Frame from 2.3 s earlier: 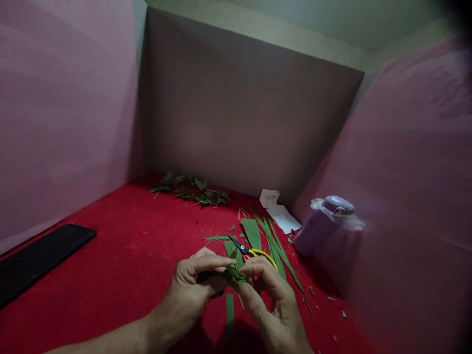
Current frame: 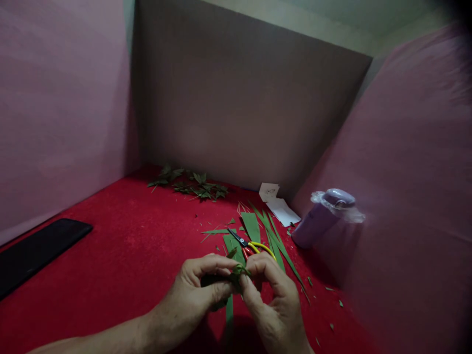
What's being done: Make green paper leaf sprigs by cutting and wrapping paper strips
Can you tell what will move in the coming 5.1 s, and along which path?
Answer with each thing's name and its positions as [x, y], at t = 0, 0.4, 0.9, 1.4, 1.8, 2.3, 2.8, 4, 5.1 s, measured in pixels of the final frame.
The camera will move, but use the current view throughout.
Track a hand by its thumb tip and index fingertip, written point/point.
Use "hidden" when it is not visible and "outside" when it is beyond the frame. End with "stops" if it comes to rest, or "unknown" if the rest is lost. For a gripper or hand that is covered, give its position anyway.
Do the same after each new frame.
green paper leaf sprig: [236, 273] [235, 272] [234, 272] [235, 273] [235, 275] [235, 275] [236, 282] [233, 279] [231, 285]
left hand: [242, 287]/[242, 272] [238, 276]/[240, 277] [234, 271]/[237, 269] [236, 274]/[240, 275] [237, 277]/[241, 277] [241, 287]/[240, 279] [243, 296]/[242, 283] [238, 290]/[237, 285] [236, 295]/[239, 291]
right hand: [245, 275]/[248, 287] [239, 277]/[244, 288] [239, 271]/[238, 280] [238, 272]/[240, 283] [236, 275]/[238, 285] [242, 269]/[244, 281] [237, 277]/[243, 290] [242, 272]/[240, 280] [242, 280]/[238, 282]

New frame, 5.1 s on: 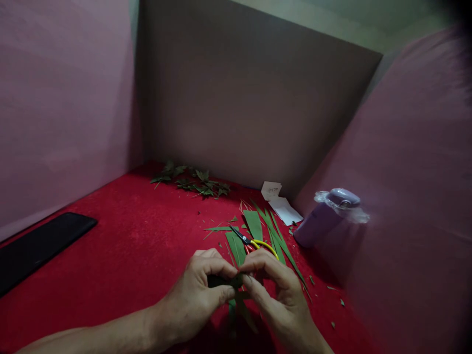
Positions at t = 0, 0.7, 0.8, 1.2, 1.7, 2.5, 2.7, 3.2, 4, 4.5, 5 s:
green paper leaf sprig: [235, 281] [235, 283] [235, 283] [236, 281] [236, 283] [236, 282] [236, 279] [236, 271] stops
left hand: [240, 291]/[243, 287] [237, 291]/[236, 289] [235, 291]/[236, 288] [237, 289]/[237, 282] [237, 289]/[238, 283] [236, 291]/[240, 276] [239, 290]/[245, 271] [241, 280]/[235, 264] [242, 280]/[236, 263] [240, 279]/[236, 256] [242, 282]/[237, 273]

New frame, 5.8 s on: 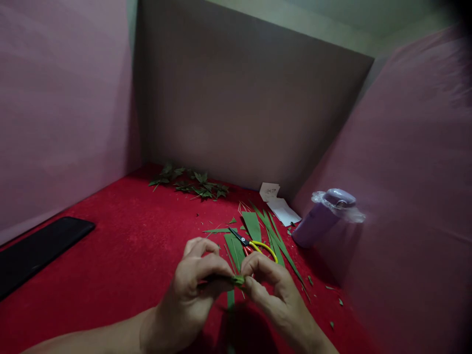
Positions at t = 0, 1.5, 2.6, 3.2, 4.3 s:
green paper leaf sprig: [236, 280] [237, 299] [239, 311] [236, 306] [238, 305]
left hand: [231, 275]/[235, 284] [217, 286]/[234, 316] [225, 289]/[231, 317] [234, 299]/[235, 314] [237, 310]/[238, 315]
right hand: [247, 277]/[249, 288] [257, 295]/[248, 290] [247, 311]/[245, 314] [245, 307]/[246, 310] [247, 305]/[251, 306]

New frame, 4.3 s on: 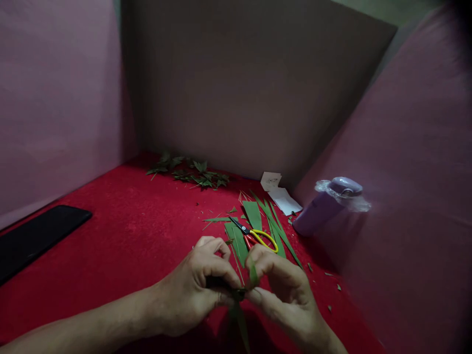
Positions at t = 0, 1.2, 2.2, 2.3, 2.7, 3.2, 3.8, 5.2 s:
green paper leaf sprig: [239, 293] [234, 267] [239, 269] [240, 272] [240, 277] [240, 274] [242, 281] [238, 270]
left hand: [237, 297]/[239, 302] [230, 273]/[237, 265] [217, 275]/[240, 275] [216, 276]/[240, 275] [215, 276]/[240, 280] [230, 264]/[243, 267] [232, 273]/[243, 273] [224, 263]/[238, 267]
right hand: [248, 294]/[253, 294] [266, 264]/[243, 290] [253, 280]/[247, 292] [253, 281]/[243, 291] [249, 285]/[245, 277] [254, 286]/[256, 291] [251, 286]/[246, 280] [249, 275]/[250, 273]

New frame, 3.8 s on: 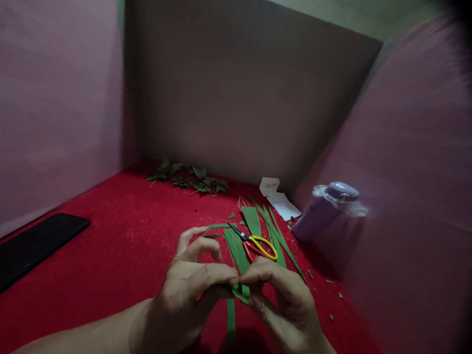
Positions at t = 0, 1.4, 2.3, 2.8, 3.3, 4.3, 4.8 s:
green paper leaf sprig: [239, 290] [236, 278] [235, 281] [233, 278] [230, 270] [226, 269] [226, 268]
left hand: [229, 281]/[240, 281] [222, 271]/[235, 275] [223, 272]/[247, 264] [227, 275]/[244, 273] [223, 271]/[234, 261] stops
right hand: [248, 295]/[243, 289] [246, 283]/[248, 281] [245, 280]/[249, 271] [245, 286]/[246, 279] [241, 281]/[237, 288] [240, 279]/[233, 279] [245, 275]/[237, 270]

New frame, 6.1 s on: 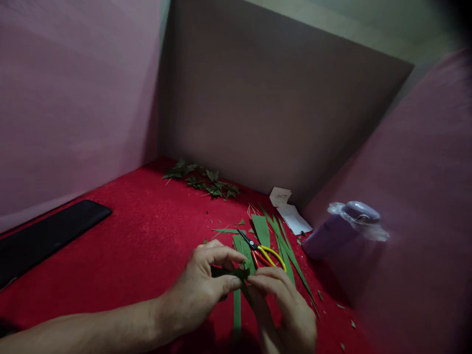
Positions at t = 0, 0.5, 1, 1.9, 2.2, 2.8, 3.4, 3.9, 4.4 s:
left hand: [242, 277]/[249, 267] [234, 275]/[253, 271] [239, 282]/[249, 270] [244, 283]/[251, 279] [239, 284]/[251, 281] [240, 283]/[255, 273] [245, 278]/[249, 271] [245, 274]/[247, 265] [247, 280]/[240, 274]
right hand: [258, 288]/[250, 285] [251, 279]/[254, 297] [251, 286]/[252, 303] [256, 284]/[253, 281] [256, 281]/[255, 280] [254, 288]/[250, 278] [252, 283]/[249, 294] [258, 294]/[256, 306] [252, 285]/[249, 291]

